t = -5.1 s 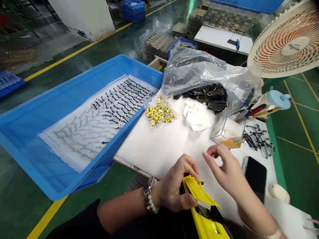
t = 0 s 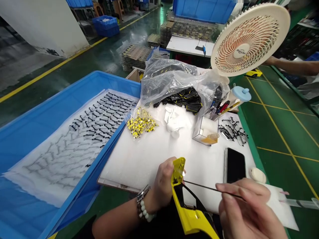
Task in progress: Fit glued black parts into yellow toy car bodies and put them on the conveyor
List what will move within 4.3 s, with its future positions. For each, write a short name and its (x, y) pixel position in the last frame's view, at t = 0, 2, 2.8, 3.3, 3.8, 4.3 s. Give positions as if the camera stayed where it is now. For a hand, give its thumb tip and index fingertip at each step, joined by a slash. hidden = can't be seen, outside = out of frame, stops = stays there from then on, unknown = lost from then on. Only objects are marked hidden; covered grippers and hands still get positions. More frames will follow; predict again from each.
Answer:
clear syringe with pink needle: (301, 204) hidden (195, 178) (195, 178) (257, 216) (262, 225)

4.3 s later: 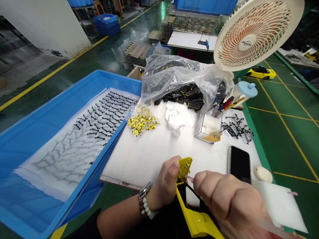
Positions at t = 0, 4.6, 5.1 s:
yellow toy car body: (195, 211) hidden (177, 197)
clear syringe with pink needle: (267, 226) (312, 199) (312, 199)
small black-framed window part: hidden (232, 132) (251, 151)
right hand: outside/(240, 231) (226, 132)/(230, 132) (240, 157)/(256, 155)

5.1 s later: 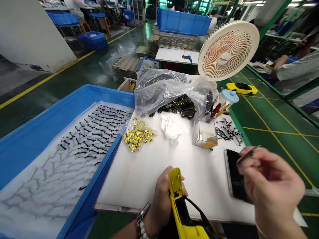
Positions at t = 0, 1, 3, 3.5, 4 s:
yellow toy car body: (187, 216) (192, 221) (188, 225) (196, 229) (201, 228)
small black-framed window part: (247, 155) (189, 174) (188, 185) (198, 191) (207, 211)
left hand: (166, 171)/(180, 183) (171, 172)/(178, 189) (176, 196)/(180, 188) (180, 214)/(188, 186) (189, 225)/(198, 196)
right hand: (239, 162)/(252, 159) (191, 182)/(196, 191) unknown

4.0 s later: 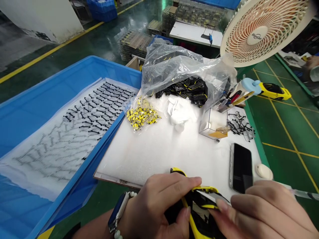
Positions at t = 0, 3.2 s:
yellow toy car body: (202, 212) (206, 218)
small black-framed window part: (210, 197) (219, 202)
left hand: (187, 207)/(205, 181) (200, 197)/(206, 189)
right hand: (220, 207)/(220, 213) (212, 203)/(228, 185)

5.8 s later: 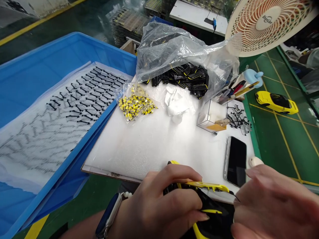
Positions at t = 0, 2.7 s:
left hand: (204, 214)/(198, 206) (199, 193)/(202, 187)
right hand: (233, 208)/(271, 199) (209, 194)/(212, 179)

